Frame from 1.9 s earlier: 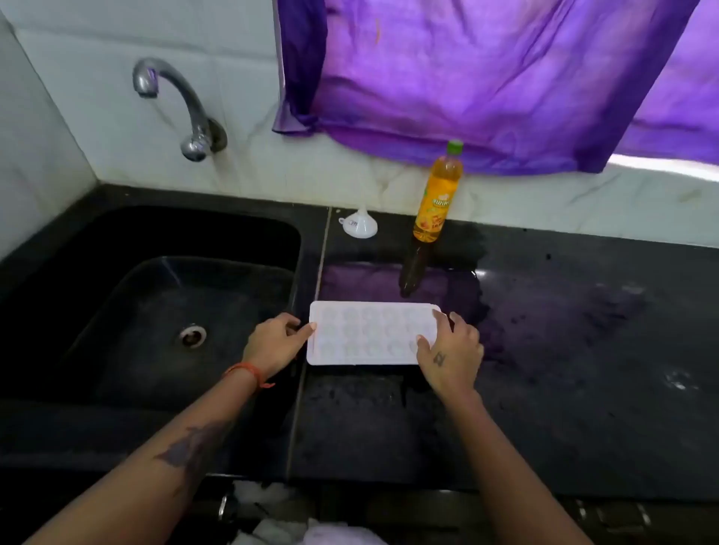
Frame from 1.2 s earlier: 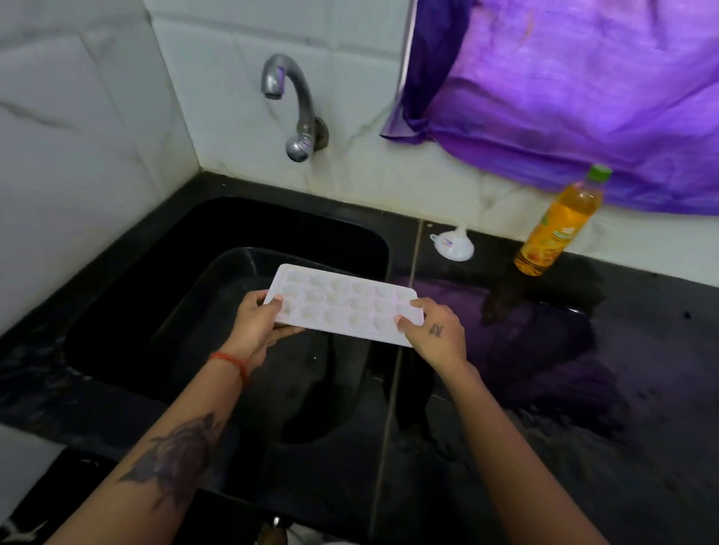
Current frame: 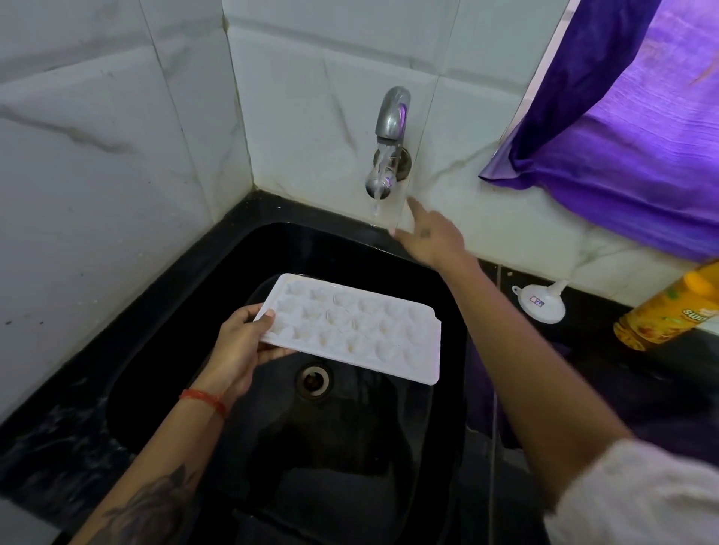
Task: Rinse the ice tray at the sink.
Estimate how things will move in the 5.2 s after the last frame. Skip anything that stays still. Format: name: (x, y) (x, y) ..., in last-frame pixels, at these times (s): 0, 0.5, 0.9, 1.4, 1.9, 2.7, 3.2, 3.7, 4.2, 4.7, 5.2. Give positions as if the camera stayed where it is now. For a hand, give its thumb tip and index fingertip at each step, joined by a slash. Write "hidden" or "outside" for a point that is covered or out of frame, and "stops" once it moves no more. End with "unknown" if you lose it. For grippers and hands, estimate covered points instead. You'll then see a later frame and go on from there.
white ice tray: (349, 327) (346, 301) (383, 282) (359, 265) (404, 278) (351, 284) (372, 273) (408, 276) (338, 273) (336, 277) (368, 294)
left hand: (271, 312)/(277, 310) (253, 272)/(283, 289) (315, 268)/(327, 251) (292, 287)/(299, 276) (337, 234)/(350, 248) (275, 250)/(291, 246) (296, 276)/(303, 258) (333, 269)/(338, 259) (268, 247)/(273, 237) (263, 272)/(270, 262) (298, 283)/(307, 277)
right hand: (390, 229)/(407, 200) (413, 312)/(408, 292) (455, 302)/(463, 291) (409, 265)/(421, 238) (457, 297)/(466, 304) (423, 297)/(424, 280) (438, 289)/(460, 256) (483, 293)/(495, 265) (408, 309)/(416, 282) (401, 233)/(404, 230) (369, 171)/(373, 185)

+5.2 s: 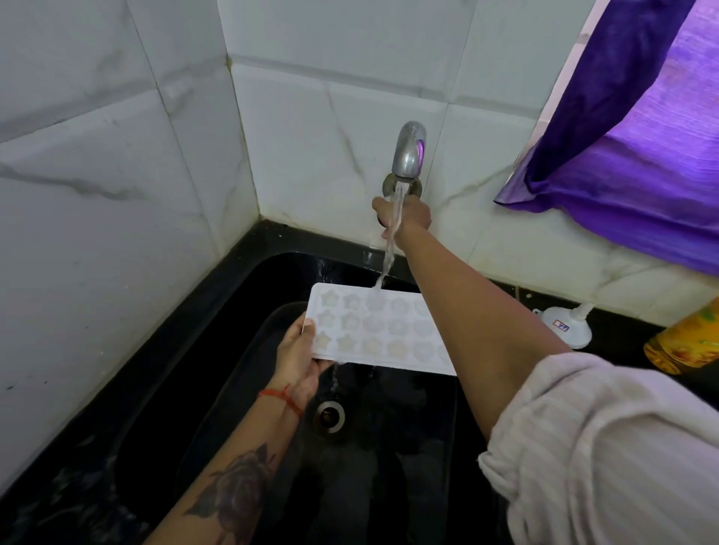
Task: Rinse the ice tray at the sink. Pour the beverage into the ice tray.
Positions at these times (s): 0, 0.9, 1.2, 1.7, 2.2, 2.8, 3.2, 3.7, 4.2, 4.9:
white ice tray: (384, 328) (399, 335) (397, 349) (384, 327) (382, 351) (385, 414) (408, 402) (556, 465) outside outside
orange beverage bottle: (692, 339) (692, 339) (692, 339) (692, 339) (692, 339) (692, 339) (692, 339) (692, 339) (692, 339) outside
left hand: (311, 320)/(319, 313) (329, 365)/(335, 356) (338, 393)/(334, 361) (306, 345)/(298, 309) (312, 379)/(294, 320) (310, 452)/(288, 380) (322, 425)/(304, 372) (448, 414)/(442, 387) (582, 528)/(562, 493) (657, 458)/(622, 391)
right hand: (379, 201)/(384, 214) (444, 306)/(450, 295) (436, 322)/(438, 297) (461, 341)/(455, 309) (508, 376)/(476, 327) (493, 414)/(472, 385) (508, 419)/(500, 386) (638, 476)/(639, 452) outside outside

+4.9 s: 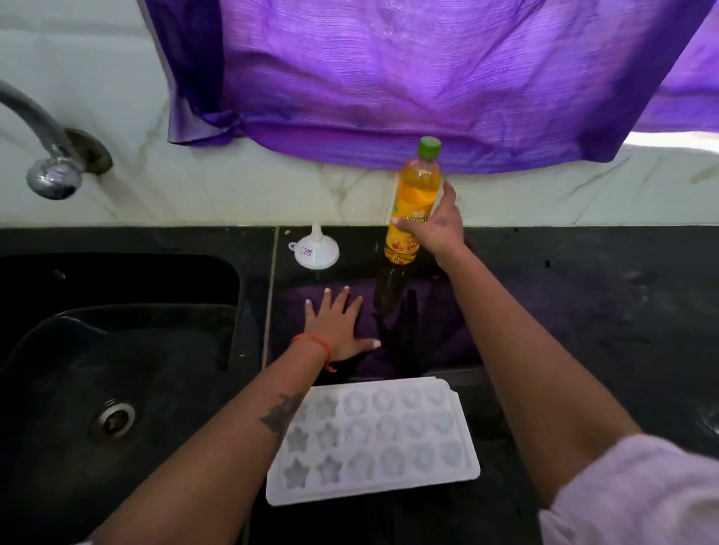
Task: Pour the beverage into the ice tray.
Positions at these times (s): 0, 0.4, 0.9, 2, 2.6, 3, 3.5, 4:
orange beverage bottle: (412, 207) (415, 212) (443, 290) (453, 301) stops
green bottle cap: (429, 147) (434, 155) (468, 230) (485, 244) (485, 238) (484, 238) (480, 238) (485, 243)
left hand: (378, 337)/(359, 291) (378, 339)/(359, 294) (412, 293)/(413, 254) (491, 284)/(449, 237) (491, 286)/(457, 241) (493, 286)/(465, 245) (490, 285)/(448, 237) (488, 285)/(445, 237)
right hand: (391, 219)/(440, 184) (395, 210)/(439, 179) (418, 297)/(469, 251) (473, 242)/(458, 223) (459, 236)/(473, 229) (457, 237)/(470, 230) (460, 235)/(463, 228) (474, 243)/(448, 228)

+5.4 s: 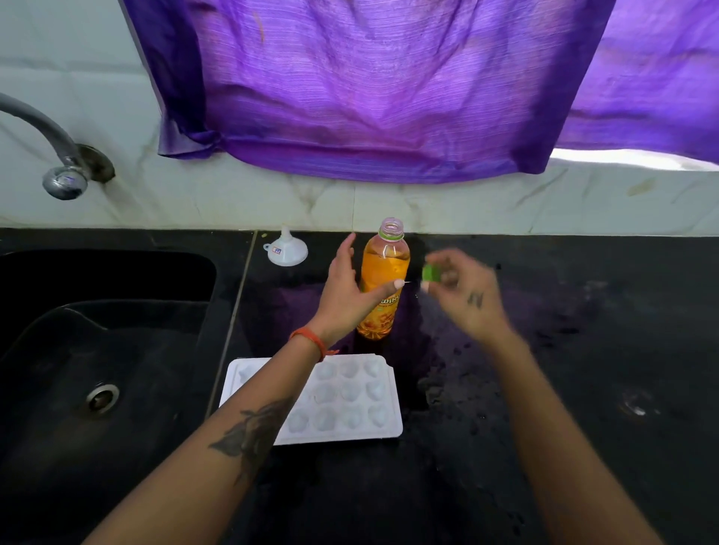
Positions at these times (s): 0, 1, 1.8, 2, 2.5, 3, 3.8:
green bottle cap: (430, 274) hidden (416, 359) (416, 359) (416, 359) (416, 359) hidden
small white funnel: (286, 249) (286, 244) (280, 326) (276, 358) (241, 339) (227, 353) (233, 362)
left hand: (398, 281)/(355, 236) (290, 245)/(280, 210) (275, 301)/(286, 299) (274, 333)/(288, 336) (223, 340)/(222, 341) (212, 352)/(211, 354) (216, 360)/(215, 360)
right hand: (422, 287)/(424, 262) (357, 273)/(405, 234) (330, 333)/(349, 306) (303, 336)/(298, 324) (278, 338)/(274, 326) (264, 356)/(261, 346) (362, 284)/(420, 262)

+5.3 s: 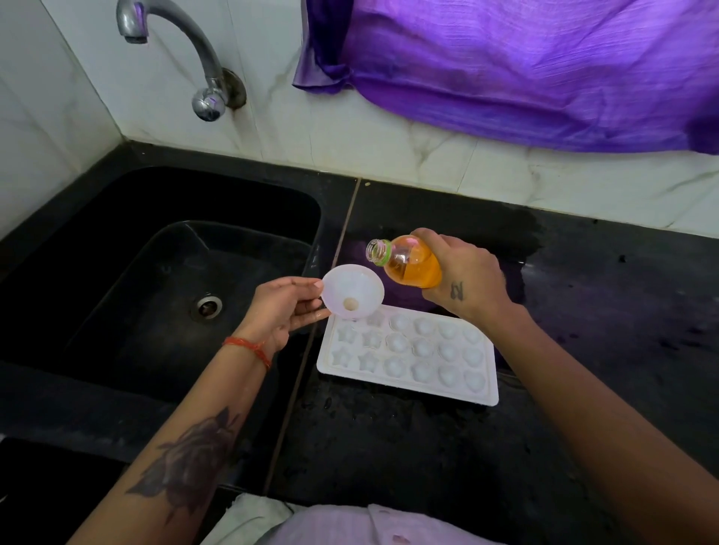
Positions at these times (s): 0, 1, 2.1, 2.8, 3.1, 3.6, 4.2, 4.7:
orange beverage bottle: (433, 263) (430, 266) (463, 277) (464, 279) (468, 275) (494, 284) (495, 286) (507, 285)
small white funnel: (352, 291) (350, 289) (376, 292) (375, 292) (381, 287) (404, 295) (404, 296) (425, 294)
left hand: (321, 288)/(323, 285) (319, 287)/(320, 282) (345, 289)/(347, 285) (343, 289)/(345, 285) (349, 285)/(351, 280) (373, 293)/(376, 289) (373, 292)/(376, 289) (393, 289)/(395, 286)
right hand: (413, 287)/(415, 233) (408, 287)/(410, 233) (445, 292)/(437, 241) (442, 291)/(437, 240) (444, 292)/(448, 240) (473, 297)/(467, 247) (474, 295)/(467, 246) (486, 299)/(486, 247)

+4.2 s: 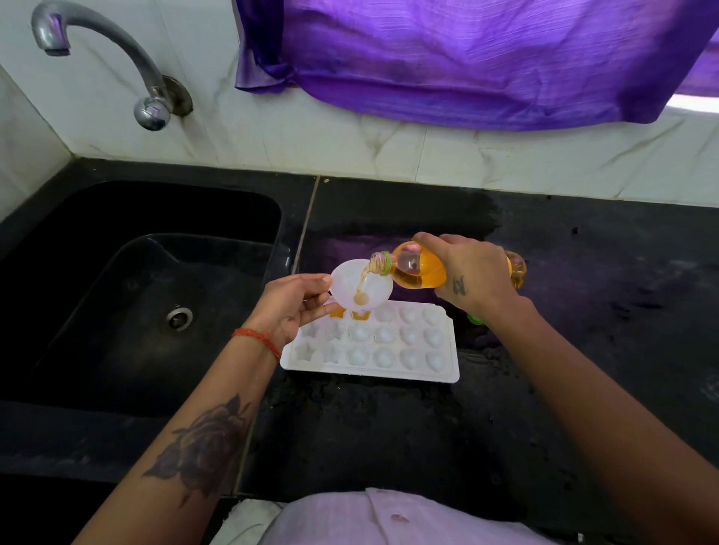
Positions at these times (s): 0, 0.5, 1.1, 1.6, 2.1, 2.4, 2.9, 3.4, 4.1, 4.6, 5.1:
orange beverage bottle: (446, 266) (456, 264) (479, 270) (476, 270) (494, 271) (505, 275) (505, 275) (516, 271) (535, 276) (519, 267) (448, 251)
small white funnel: (361, 285) (380, 282) (390, 287) (390, 286) (411, 285) (413, 285) (413, 285) (431, 281) (441, 288) (441, 283) (355, 275)
left hand: (329, 285)/(334, 282) (348, 280)/(351, 277) (358, 286)/(362, 282) (357, 282)/(360, 279) (378, 281)/(380, 277) (382, 282)/(384, 278) (381, 282)/(384, 278) (399, 278)/(402, 274) (410, 283)/(412, 281) (410, 281)/(412, 277) (321, 277)/(325, 272)
right hand: (429, 278)/(416, 230) (439, 280)/(433, 230) (467, 283)/(449, 234) (461, 281)/(450, 230) (482, 284)/(471, 231) (492, 284)/(476, 234) (489, 286)/(477, 237) (498, 281)/(493, 232) (524, 286)/(507, 236) (500, 280)/(500, 232) (436, 276)/(428, 221)

